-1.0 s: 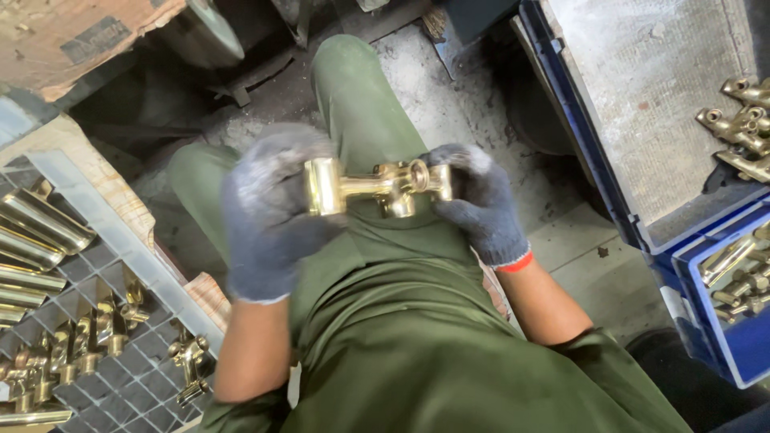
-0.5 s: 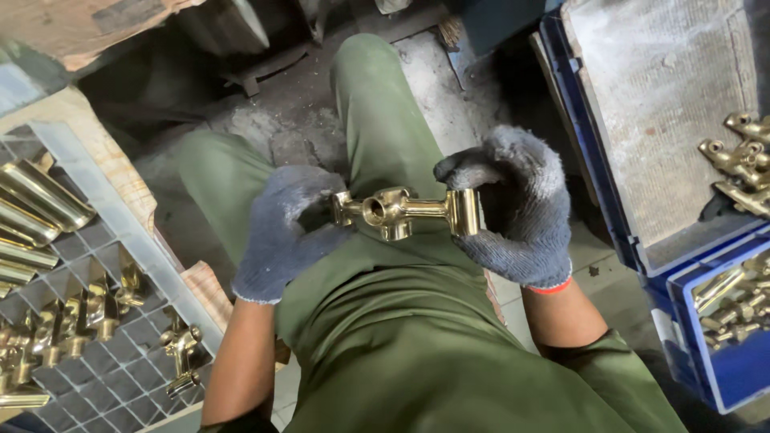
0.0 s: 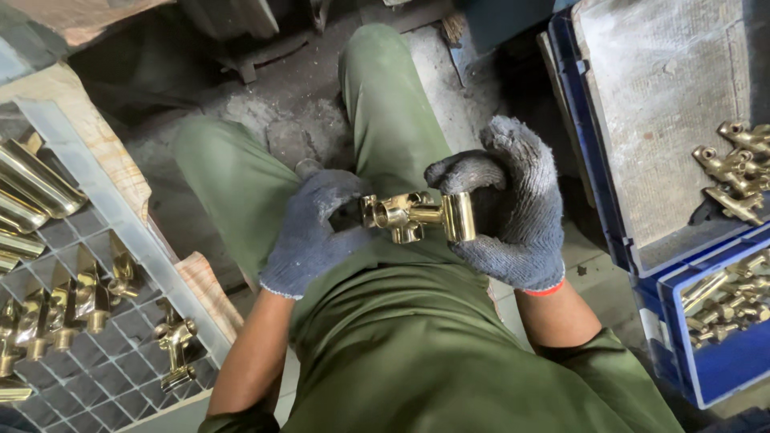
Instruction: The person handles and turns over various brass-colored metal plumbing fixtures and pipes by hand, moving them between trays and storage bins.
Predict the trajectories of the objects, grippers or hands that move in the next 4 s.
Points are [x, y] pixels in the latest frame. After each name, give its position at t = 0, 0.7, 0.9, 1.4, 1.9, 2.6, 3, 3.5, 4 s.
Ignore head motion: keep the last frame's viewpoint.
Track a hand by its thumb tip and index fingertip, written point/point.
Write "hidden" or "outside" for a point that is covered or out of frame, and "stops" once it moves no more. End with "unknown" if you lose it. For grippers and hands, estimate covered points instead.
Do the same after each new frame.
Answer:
brass faucet body with central hub and two arms: [409, 215] [410, 207] [407, 206] [394, 215] [392, 223] [419, 233] [421, 237] [419, 231] [340, 169]
left hand: [369, 229]/[364, 194] [377, 208]/[373, 167] [377, 206]/[376, 168] [339, 247]/[316, 206] [318, 261]/[287, 229] [406, 310]/[360, 295] [423, 309]/[377, 298] [433, 318]/[386, 309] [297, 231]/[262, 192]
right hand: [447, 246]/[493, 130] [430, 246]/[468, 134] [425, 248]/[462, 132] [481, 219]/[510, 90] [478, 203]/[493, 94] [500, 172]/[428, 70] [503, 163]/[409, 63] [489, 144]/[396, 62] [416, 147]/[419, 48]

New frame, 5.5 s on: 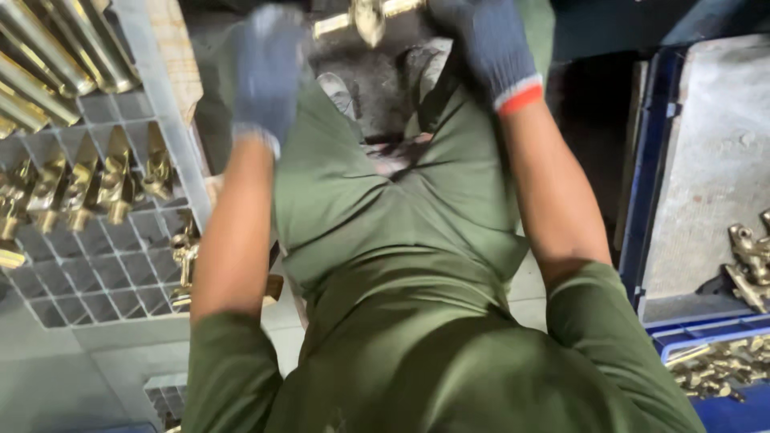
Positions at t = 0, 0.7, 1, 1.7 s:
brass faucet body with central hub and two arms: [368, 14] [456, 192] [458, 195] [477, 179]
left hand: [296, 45]/[293, 29] [426, 281]/[401, 254] [426, 281]/[411, 263] [427, 257]/[404, 220]
right hand: [430, 38]/outside [534, 130]/[502, 26] [529, 130]/[508, 28] [545, 147]/[558, 43]

